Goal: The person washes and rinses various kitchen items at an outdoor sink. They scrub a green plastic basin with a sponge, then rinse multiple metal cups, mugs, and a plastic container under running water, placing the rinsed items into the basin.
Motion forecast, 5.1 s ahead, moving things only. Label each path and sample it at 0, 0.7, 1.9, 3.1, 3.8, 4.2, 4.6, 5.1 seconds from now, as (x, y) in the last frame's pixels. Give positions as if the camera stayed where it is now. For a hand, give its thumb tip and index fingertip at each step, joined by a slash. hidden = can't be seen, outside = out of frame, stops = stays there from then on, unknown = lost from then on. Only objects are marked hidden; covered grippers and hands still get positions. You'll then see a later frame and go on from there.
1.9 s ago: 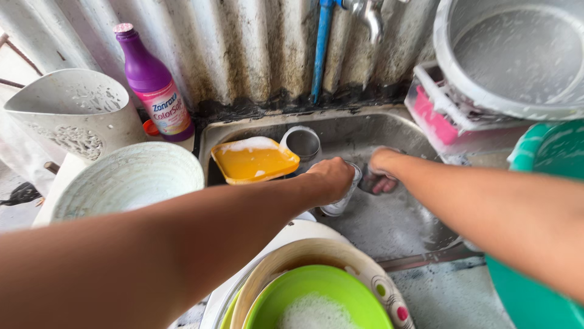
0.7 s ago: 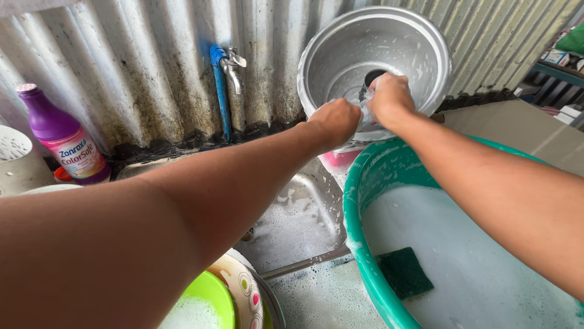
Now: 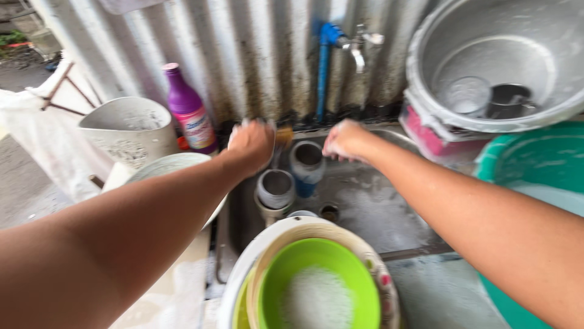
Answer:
orange ice cream tub lid: (281, 139) (272, 153) stops
cream mug with nested steel cup: (275, 194) (286, 199) (477, 54) (337, 169) stops
blue and white steel tumbler: (308, 167) (308, 167) (308, 167) (308, 167) (308, 167) (296, 170) (288, 150) (360, 148)
large silver metal basin: (502, 64) (502, 64) (502, 64) (496, 69) (400, 117) (390, 148) (387, 157) (361, 159)
left hand: (269, 144)/(266, 137) (268, 210)/(275, 209) (427, 69)/(424, 60) (440, 104)/(438, 105) (302, 114)/(314, 132) (293, 183)/(295, 169) (280, 151)/(283, 149) (354, 145)/(357, 154)
right hand: (323, 152)/(327, 151) (292, 202)/(289, 211) (473, 58)/(467, 52) (535, 96)/(563, 91) (465, 98)/(476, 80) (436, 138)/(446, 110) (424, 144)/(430, 119) (397, 146)/(404, 126)

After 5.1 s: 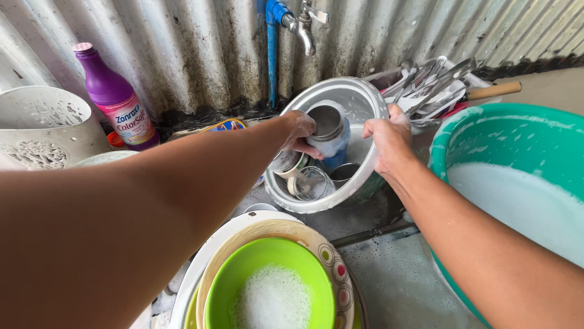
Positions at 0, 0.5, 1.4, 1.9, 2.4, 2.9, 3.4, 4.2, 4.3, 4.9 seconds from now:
blue and white steel tumbler: (328, 134) (487, 48) stops
white LOVE print mug: (260, 208) (273, 208) (359, 108) (365, 107) (536, 20) stops
large silver metal basin: (328, 146) (346, 153) (357, 151) (371, 147) (382, 103) (486, 55) (487, 50) (492, 84) stops
stack of plates and bowls: (269, 283) (269, 283) (269, 283) (269, 283) (269, 283) (269, 283) (269, 283) (269, 283) (281, 294) outside
left hand: (322, 132)/(326, 141) (263, 146)/(258, 148) (353, 116)/(360, 124) (321, 98)/(317, 103) (295, 114)/(303, 114) (443, 53)/(435, 50) (439, 59)/(432, 72) (270, 180)/(252, 196) (207, 237)/(206, 256) (128, 313)/(148, 318)
right hand: (364, 132)/(371, 111) (377, 142)/(387, 123) (398, 133)/(406, 108) (415, 119)/(423, 95) (448, 65)/(450, 51) (545, 27)/(539, 16) (579, 6)/(554, 22) (358, 232)/(351, 232) (355, 266)/(331, 260) (291, 328)/(280, 302)

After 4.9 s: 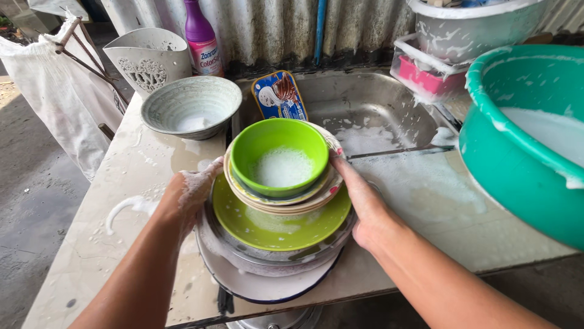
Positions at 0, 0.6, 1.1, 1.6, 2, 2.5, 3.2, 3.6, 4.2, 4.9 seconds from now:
orange ice cream tub lid: (279, 99) (279, 99) (279, 99) (274, 101) (309, 71) (197, 148) (211, 128) stops
stack of plates and bowls: (278, 196) (206, 201) (213, 197) stops
green and yellow sponge: hidden hidden hidden hidden hidden hidden hidden (530, 68) (310, 67) (216, 92)
green plastic basin: (531, 142) (531, 142) (531, 142) (531, 142) (531, 142) (531, 142) outside (561, 51) stops
left hand: (225, 156)/(231, 175) (158, 167)/(162, 176) (259, 74)/(260, 63) (353, 71)/(345, 67) (304, 40)/(292, 43) (191, 115)/(177, 118) (507, 98)/(486, 94) (510, 51)/(488, 67) (313, 44)/(320, 56) (400, 46)/(402, 53)
right hand: (336, 154)/(321, 168) (244, 166)/(253, 180) (347, 133)/(355, 139) (367, 104)/(371, 109) (335, 80)/(345, 91) (235, 116)/(263, 104) (520, 151)/(506, 119) (515, 69)/(506, 64) (338, 56)/(332, 51) (403, 71)/(421, 63)

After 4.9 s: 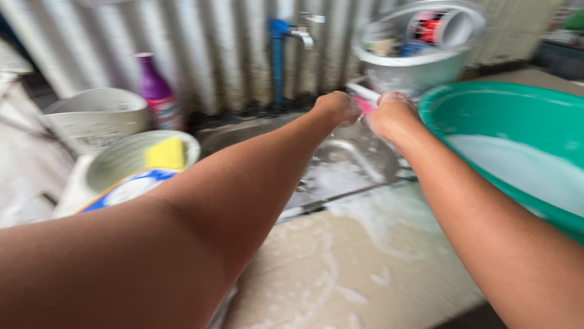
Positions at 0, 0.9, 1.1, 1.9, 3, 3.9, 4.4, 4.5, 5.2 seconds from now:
green plastic basin: (511, 155) (385, 169) (318, 147) (355, 155) (333, 89) (330, 89) (344, 88) (340, 88) (345, 92)
clear plastic utensil tub with pink label: (367, 98) (367, 98) (367, 98) (367, 98) (367, 98) (419, 109) (423, 109) (424, 110) (443, 118)
left hand: (356, 96)/(359, 102) (266, 106)/(260, 112) (223, 75)/(215, 86) (361, 158)/(336, 152) outside/(266, 15) outside/(276, 17) (316, 4)/(293, 19) (315, 2)/(290, 15) (317, 15)/(299, 28)
right hand: (361, 120)/(377, 111) (453, 168)/(489, 150) (429, 161)/(438, 153) (388, 111)/(390, 105) (387, 29)/(379, 38) (397, 102)/(391, 105) (399, 99)/(398, 101) (406, 102)/(404, 103) (423, 114)/(420, 115)

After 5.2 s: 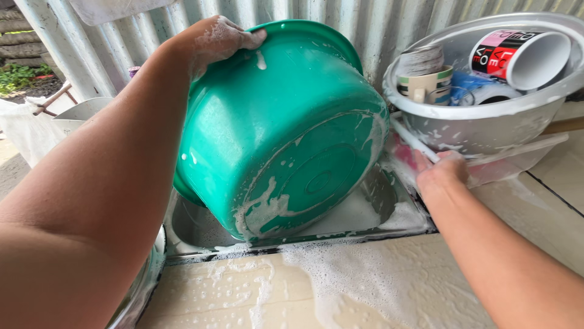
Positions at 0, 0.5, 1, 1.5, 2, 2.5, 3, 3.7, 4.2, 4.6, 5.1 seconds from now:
green plastic basin: (281, 133) (285, 138) (312, 165) (310, 196) (294, 188) (315, 197) (315, 197) (315, 197) (315, 197) (315, 197) (296, 196)
clear plastic utensil tub with pink label: (470, 163) (467, 142) (485, 142) stops
metal faucet handle: (285, 37) (285, 37) (285, 37) (285, 37) (310, 24) (295, 38) stops
left hand: (265, 36)/(256, 50) (292, 53)/(278, 45) (305, 122)/(309, 95) (282, 109)/(278, 103) (313, 23)/(303, 24) (272, 146)/(276, 156) (158, 176)/(164, 182) (278, 141)/(283, 145) (301, 126)/(305, 127) (298, 125)/(300, 125) (296, 119)/(297, 116)
right hand: (444, 154)/(442, 153) (458, 138)/(453, 138) (441, 119)/(405, 147) (421, 149)/(414, 136) (409, 152)/(414, 151) (292, 115)/(286, 120) (269, 125)/(263, 127) (280, 126)/(273, 127) (291, 127)/(285, 127) (293, 123)/(288, 122) (402, 157)/(416, 142)

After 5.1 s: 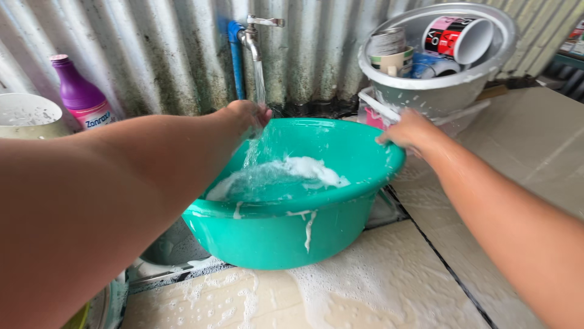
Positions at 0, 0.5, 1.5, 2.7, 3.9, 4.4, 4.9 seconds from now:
green plastic basin: (292, 190) (282, 175) (236, 140) (289, 151) (264, 120) (244, 117) (209, 141)
left hand: (264, 110)/(265, 107) (311, 149)/(320, 158) (293, 180)/(292, 180) (184, 168)/(177, 176) outside outside (323, 99)/(305, 100)
right hand: (377, 140)/(387, 125) (388, 95)/(386, 89) (404, 56)/(397, 25) (381, 177)/(390, 166) (314, 195)/(299, 194) (289, 196)/(272, 202) (294, 200)/(283, 199)

